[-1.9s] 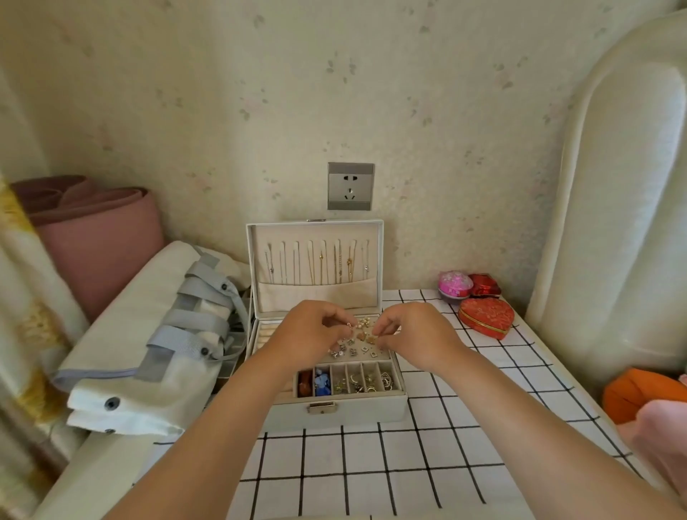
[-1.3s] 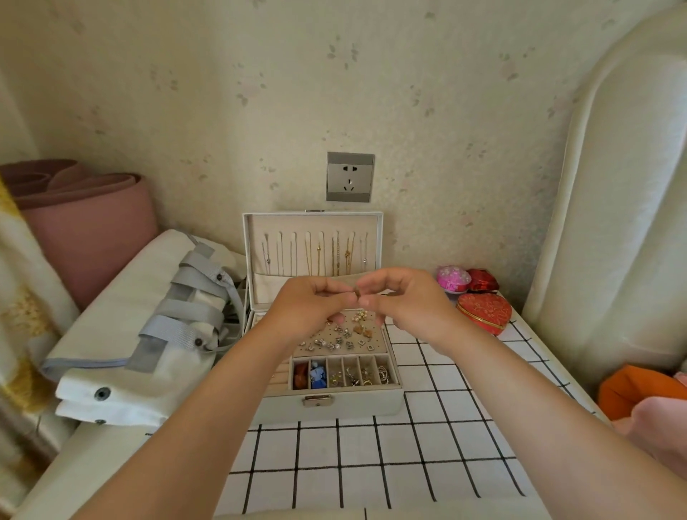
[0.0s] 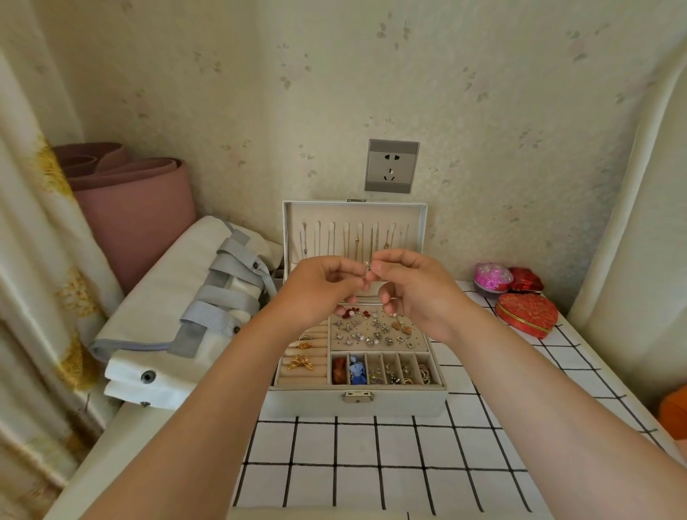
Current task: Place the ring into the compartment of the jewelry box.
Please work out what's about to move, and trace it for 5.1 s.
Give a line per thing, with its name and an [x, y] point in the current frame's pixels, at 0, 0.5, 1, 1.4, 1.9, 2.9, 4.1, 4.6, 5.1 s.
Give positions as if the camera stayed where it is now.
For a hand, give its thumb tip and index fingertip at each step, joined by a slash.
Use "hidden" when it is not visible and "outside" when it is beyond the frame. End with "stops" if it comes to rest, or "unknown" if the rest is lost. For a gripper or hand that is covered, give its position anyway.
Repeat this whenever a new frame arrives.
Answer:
small stud earring: [367, 267] [363, 285] [364, 318] [362, 319] hidden hidden hidden hidden hidden
left hand: [361, 279]/[368, 273] [365, 292]/[366, 296] [355, 327]/[364, 319] [355, 328]/[362, 326] [366, 324]/[376, 322] [400, 316]/[408, 305] [410, 316]/[422, 302] [401, 314]/[413, 306] [406, 327]/[415, 328]
right hand: [371, 269]/[369, 261] [366, 288]/[362, 280] [367, 317]/[367, 321] [363, 323]/[368, 331] [413, 325]/[403, 324] [408, 311]/[406, 317] [422, 294]/[422, 297] [414, 319]/[412, 322] [418, 320]/[411, 326]

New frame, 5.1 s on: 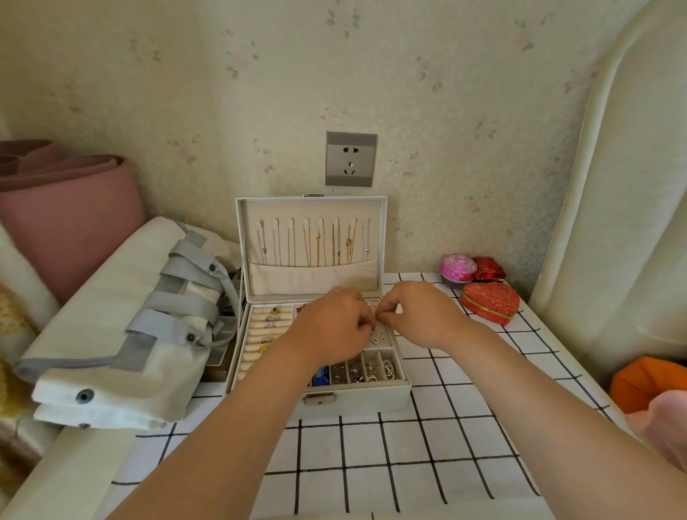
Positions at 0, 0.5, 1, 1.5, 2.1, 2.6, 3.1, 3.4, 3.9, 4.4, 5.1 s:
small silver ring: hidden [472, 353] [472, 353] [472, 353] [476, 353] [472, 359] [472, 357] [476, 340] [477, 324] [410, 324] hidden
small silver ring: hidden [498, 376] [498, 376] [498, 376] [498, 376] [489, 379] [490, 388] [489, 388] [474, 363] hidden hidden
left hand: [370, 323]/[380, 323] [419, 318]/[426, 309] [479, 361]/[493, 347] [457, 349]/[472, 341] [473, 363]/[480, 368] [473, 378]/[475, 377] [479, 381]/[478, 378] [474, 382]/[473, 373] [462, 361]/[463, 356] [408, 331]/[408, 331] [393, 331]/[394, 329]
right hand: [382, 314]/[377, 322] [445, 313]/[434, 310] [506, 378]/[497, 364] [495, 378]/[486, 364] [479, 353]/[469, 346] [477, 358]/[476, 355] [488, 351]/[471, 350] [486, 330]/[475, 325] [482, 317]/[472, 312] [417, 319]/[412, 316] [385, 344]/[393, 335]

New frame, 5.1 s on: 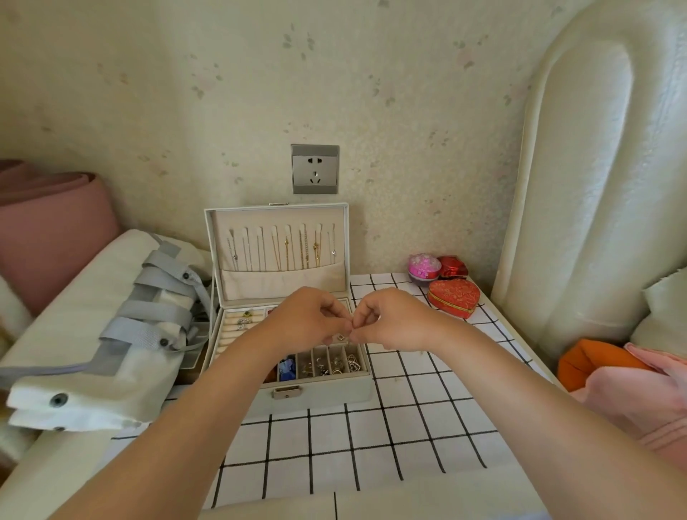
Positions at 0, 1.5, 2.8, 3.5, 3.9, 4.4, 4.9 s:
tiny stud earring: hidden hidden hidden hidden hidden [398, 333] [366, 291]
left hand: [353, 327]/[354, 325] [362, 342]/[354, 356] [402, 352]/[406, 345] [397, 366]/[399, 373] [400, 339]/[410, 340] [400, 328]/[397, 332] [368, 286]/[372, 289]
right hand: [346, 339]/[353, 330] [356, 339]/[357, 337] [433, 335]/[420, 335] [451, 364]/[448, 366] [416, 342]/[416, 347] [404, 327]/[397, 333] [370, 294]/[367, 286]

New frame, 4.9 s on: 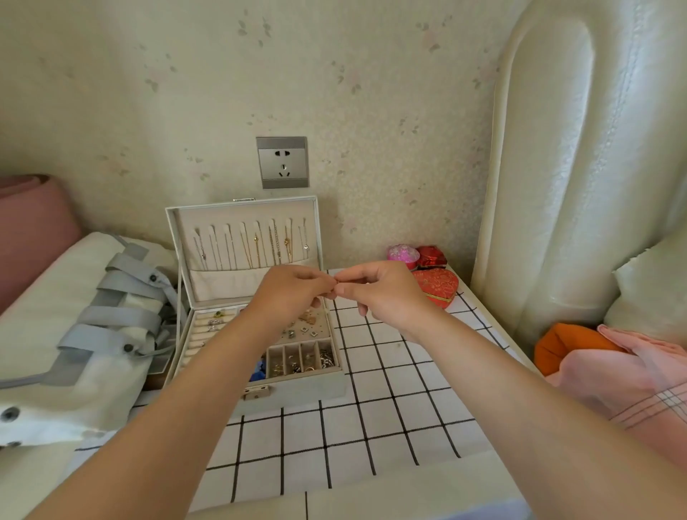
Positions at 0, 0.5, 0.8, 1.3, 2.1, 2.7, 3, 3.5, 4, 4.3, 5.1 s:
tiny stud earring: [334, 285] [323, 305] [314, 311] [312, 312] [311, 315] [303, 283] [305, 285] [323, 290] [314, 294] [313, 297] hidden
left hand: [335, 280]/[339, 283] [300, 301]/[301, 294] [295, 304]/[297, 298] [294, 304]/[289, 305] [300, 297]/[300, 305] [301, 275]/[306, 283] [302, 279]/[311, 288] [310, 318]/[325, 309] [294, 304]/[305, 286] [300, 314]/[305, 300] [378, 324]/[384, 317]
right hand: [338, 288]/[335, 280] [328, 302]/[326, 308] [318, 305]/[314, 313] [320, 309]/[320, 319] [314, 315]/[312, 312] [305, 286]/[301, 273] [307, 285]/[305, 284] [325, 286]/[324, 289] [319, 291]/[315, 294] [318, 295]/[317, 300] [401, 344]/[395, 335]

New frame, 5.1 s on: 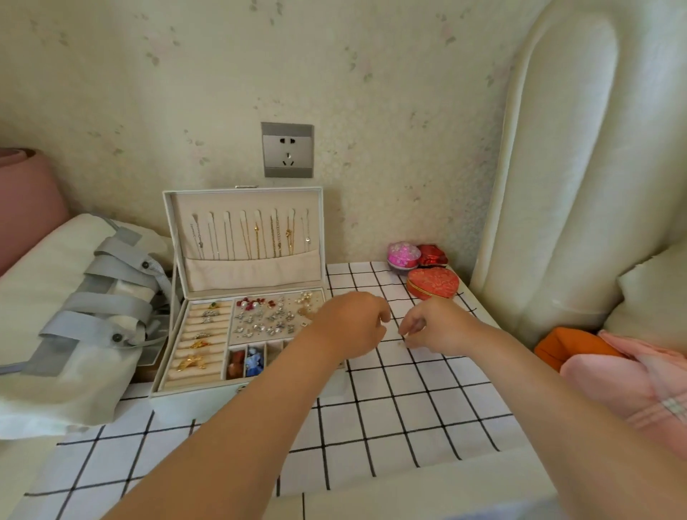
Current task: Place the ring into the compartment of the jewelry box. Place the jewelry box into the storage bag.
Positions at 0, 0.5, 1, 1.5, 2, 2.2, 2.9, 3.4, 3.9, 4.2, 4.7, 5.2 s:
white jewelry box: [248, 305] [248, 305] [248, 305] [248, 305] [248, 305] [248, 305] [248, 305] [252, 305] [242, 324] [248, 346] [240, 348] [240, 347]
tiny stud earring: [400, 344] [399, 348] [380, 305] [330, 283] [315, 293] [315, 298] hidden hidden hidden hidden hidden hidden
left hand: [383, 322]/[388, 315] [384, 344]/[384, 341] [375, 304]/[379, 309] [302, 280]/[310, 277] [302, 310]/[307, 298] [305, 310]/[310, 292] [281, 273]/[286, 246] [193, 219]/[175, 200] [157, 256]/[160, 240] [165, 372]/[162, 331] [235, 396]/[241, 329] [248, 394]/[241, 335]
right hand: [404, 344]/[398, 334] [398, 345]/[397, 344] [381, 306]/[380, 304] [331, 281]/[331, 289] [317, 290]/[318, 292] [316, 293]/[316, 296] [327, 268]/[321, 254] [305, 240]/[306, 195] [327, 251]/[318, 240] [330, 350]/[313, 300] [277, 379]/[265, 317] [255, 384]/[259, 321]

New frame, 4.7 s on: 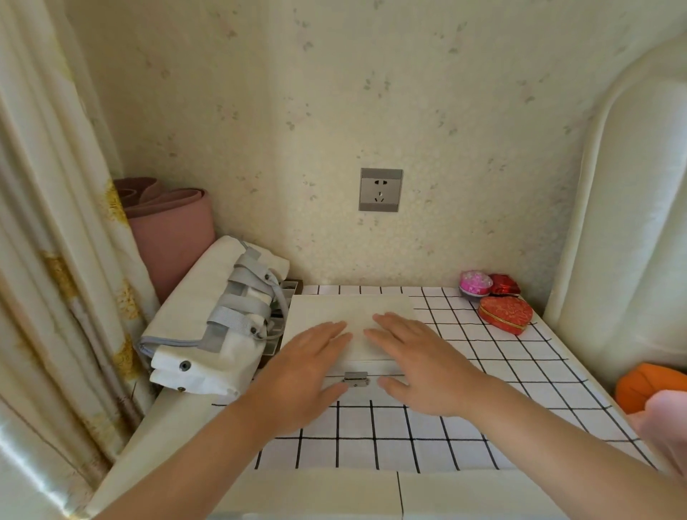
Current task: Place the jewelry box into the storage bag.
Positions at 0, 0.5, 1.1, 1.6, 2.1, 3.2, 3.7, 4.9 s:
white jewelry box: [352, 345] [350, 344] [357, 345] [461, 353] [506, 363] [466, 357] stops
white storage bag with gray straps: [216, 315] [216, 315] [216, 315] [216, 315] [216, 315] [225, 315] [227, 318] [268, 330]
left hand: [347, 383]/[349, 331] [354, 384]/[346, 337] [327, 344]/[293, 316] [433, 353]/[396, 316] [474, 361]/[442, 329] [185, 312]/[164, 294] [251, 292]/[256, 274] [290, 317]/[313, 313]
right hand: [377, 374]/[367, 324] [360, 376]/[359, 327] [388, 365]/[411, 323] [490, 352]/[512, 324] [525, 357]/[539, 331] [218, 344]/[226, 305] [255, 305]/[231, 257] [305, 327]/[336, 300]

